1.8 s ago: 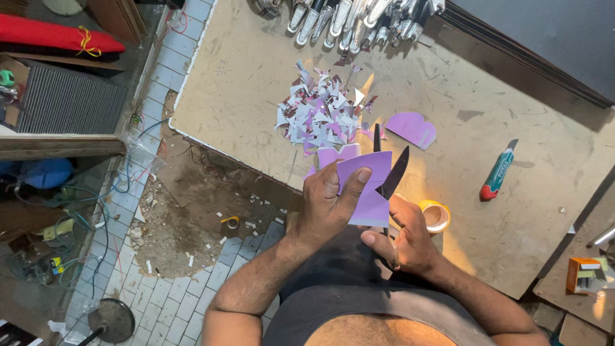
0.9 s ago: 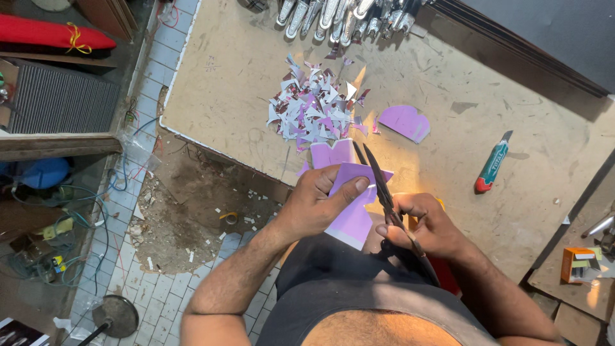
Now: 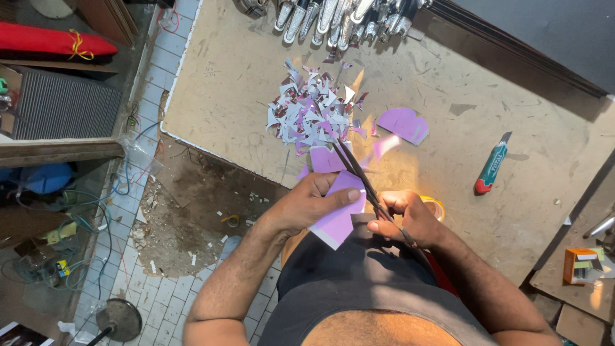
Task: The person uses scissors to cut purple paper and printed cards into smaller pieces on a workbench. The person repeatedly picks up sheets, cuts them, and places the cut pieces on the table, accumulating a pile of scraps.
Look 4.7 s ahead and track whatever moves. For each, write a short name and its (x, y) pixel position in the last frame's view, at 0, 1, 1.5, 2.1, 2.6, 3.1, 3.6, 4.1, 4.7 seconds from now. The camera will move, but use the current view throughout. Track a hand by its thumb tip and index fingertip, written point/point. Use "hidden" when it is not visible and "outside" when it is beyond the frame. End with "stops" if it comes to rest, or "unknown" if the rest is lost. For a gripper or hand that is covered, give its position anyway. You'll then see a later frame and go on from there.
large metal scissors: (373, 197) (388, 190) (384, 195) (384, 198) (377, 191) (393, 161) (394, 151) stops
purple paper piece: (341, 210) (331, 162) (344, 163) (341, 169) (343, 167) (340, 148) (410, 120) (413, 112) (413, 112)
purple paper piece: (328, 159) (328, 159) (328, 159) (328, 159) (328, 159) (328, 159) (328, 159) (316, 148) (280, 152)
left hand: (356, 194)/(361, 198) (348, 167)/(352, 161) (365, 167)/(367, 162) (357, 178)/(362, 177) (354, 181)/(360, 177) (346, 148)/(354, 154) (342, 148)/(335, 135) (332, 149)/(320, 138) (335, 149)/(324, 136)
right hand: (366, 228)/(384, 223) (376, 236)/(377, 206) (364, 222)/(375, 216) (374, 226)/(386, 221) (374, 222)/(387, 215) (392, 182)/(400, 180) (428, 128)/(441, 119) (357, 158)/(369, 140) (352, 161)/(365, 141)

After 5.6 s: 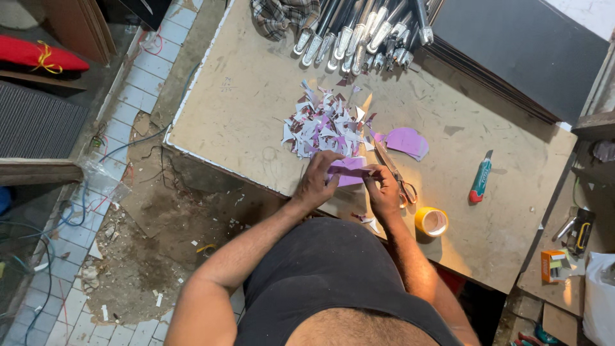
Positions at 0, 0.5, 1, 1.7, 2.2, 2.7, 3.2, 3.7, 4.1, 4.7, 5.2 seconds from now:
large metal scissors: (394, 173) (394, 173) (391, 161) (390, 184) (391, 193) (385, 196) (382, 203) (383, 187) (398, 176) (376, 193) (378, 192)
purple paper piece: (349, 170) (355, 167) (363, 144) (358, 167) (382, 178) (372, 185) (358, 205) (345, 186) (350, 188) (346, 159) (345, 159)
left hand: (336, 174)/(339, 156) (346, 168)/(349, 150) (360, 138)/(363, 135) (357, 151)/(365, 156) (382, 162)/(385, 161) (378, 165)/(377, 168) (372, 185)/(378, 187) (353, 166)/(358, 172) (356, 194)/(361, 195) (362, 164)/(366, 171) (364, 163)/(366, 167)
right hand: (365, 175)/(366, 168) (365, 176)/(365, 166) (390, 174)/(394, 169) (393, 213)/(388, 212) (364, 227)/(368, 203) (372, 226)/(370, 213) (375, 233)/(374, 217) (373, 216)/(373, 215) (374, 210)/(376, 206) (357, 235)/(361, 204) (359, 221)/(365, 209)

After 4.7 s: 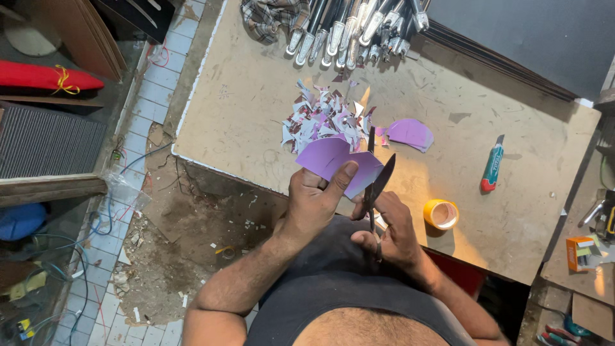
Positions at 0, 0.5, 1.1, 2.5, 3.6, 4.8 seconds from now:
large metal scissors: (371, 195) (375, 193) (376, 200) (390, 191) (388, 173) (388, 173)
purple paper piece: (336, 163) (336, 163) (346, 169) (342, 164) (408, 137) (408, 137)
left hand: (352, 168)/(357, 174) (353, 168)/(358, 171) (355, 177)/(356, 181) (339, 167)/(346, 174) (330, 180)/(320, 170) (335, 186)/(341, 166)
right hand: (351, 240)/(357, 207) (356, 224)/(362, 211) (367, 239)/(367, 213) (386, 207)/(395, 201) (362, 182)/(367, 168) (359, 189)/(361, 173)

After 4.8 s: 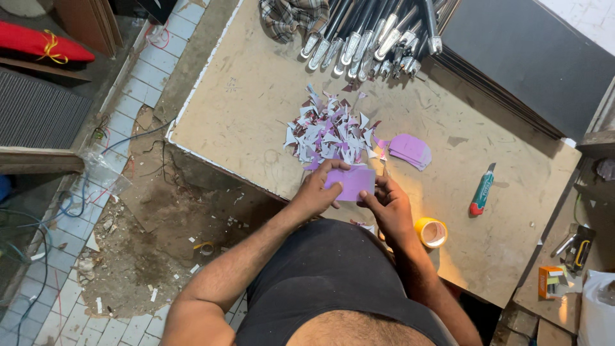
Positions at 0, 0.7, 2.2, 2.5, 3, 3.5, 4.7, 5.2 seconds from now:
large metal scissors: (385, 175) (385, 175) (386, 218) (384, 209) (378, 225) (379, 224) (385, 202) (374, 199)
purple paper piece: (351, 183) (365, 195) (375, 195) (378, 199) (369, 215) (358, 219) (340, 161) (346, 164)
left hand: (339, 186)/(347, 167) (360, 207)/(365, 171) (380, 179)/(383, 180) (382, 184)/(380, 179) (379, 195)/(377, 192) (373, 206)/(376, 215) (352, 168)/(359, 165) (359, 172)/(365, 172)
right hand: (362, 191)/(365, 176) (372, 217)/(375, 205) (377, 261)/(379, 218) (359, 245)/(363, 216) (376, 250)/(376, 225) (370, 248)/(369, 236) (369, 241)/(367, 214) (353, 236)/(355, 210)

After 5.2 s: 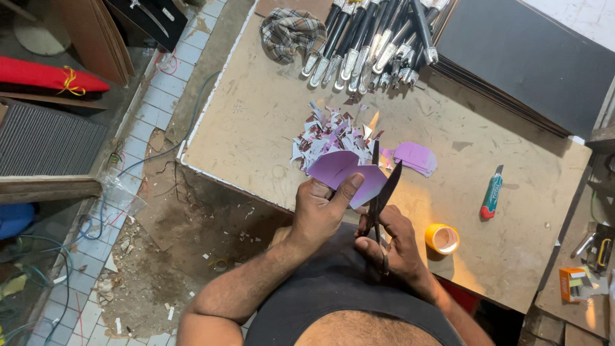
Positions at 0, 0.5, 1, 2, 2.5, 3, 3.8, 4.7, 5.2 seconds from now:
large metal scissors: (375, 207) (380, 209) (385, 210) (421, 192) stops
purple paper piece: (346, 175) (350, 181) (357, 187) (407, 151) (415, 149) stops
purple paper piece: hidden hidden hidden hidden (348, 185) (349, 186) (348, 186) (355, 185) (367, 173)
left hand: (358, 182)/(365, 182) (362, 188)/(363, 190) (366, 197)/(370, 199) (382, 176)/(379, 162) (334, 189)/(323, 179) (334, 189)/(323, 179) (334, 188)/(324, 178) (342, 187)/(348, 177) (358, 172)/(352, 152)
right hand: (357, 243)/(357, 218) (371, 240)/(380, 232) (374, 237)/(387, 237) (419, 162)/(423, 154) (360, 192)/(372, 180) (360, 192)/(371, 179) (357, 193)/(367, 178) (362, 190)/(364, 182) (370, 186)/(377, 177)

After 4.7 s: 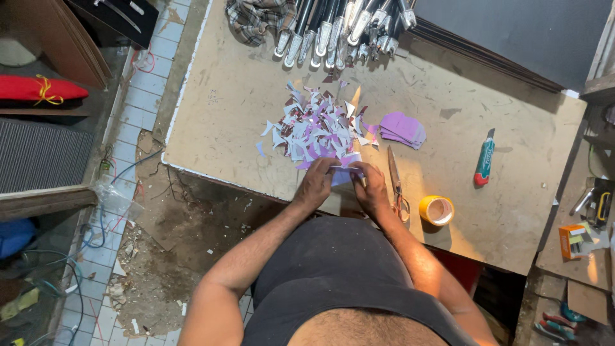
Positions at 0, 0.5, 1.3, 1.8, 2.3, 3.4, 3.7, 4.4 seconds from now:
large metal scissors: (397, 186) (397, 186) (400, 190) (387, 185) (389, 182) (383, 201) (384, 190) (400, 173)
purple paper piece: (344, 169) (353, 157) (342, 165) (359, 181) (361, 185) (352, 214) (342, 203) (341, 184)
left hand: (331, 172)/(336, 162) (343, 157)/(335, 136) (338, 153)/(346, 150) (357, 165)/(362, 163) (359, 171)/(360, 172) (362, 198)/(368, 203) (350, 182)/(358, 187) (351, 190)/(355, 185)
right hand: (353, 173)/(354, 165) (358, 170)/(365, 159) (388, 213)/(391, 210) (377, 248)/(365, 215) (361, 244)/(356, 196) (377, 234)/(372, 217) (367, 222)/(364, 217) (374, 210)/(371, 198)

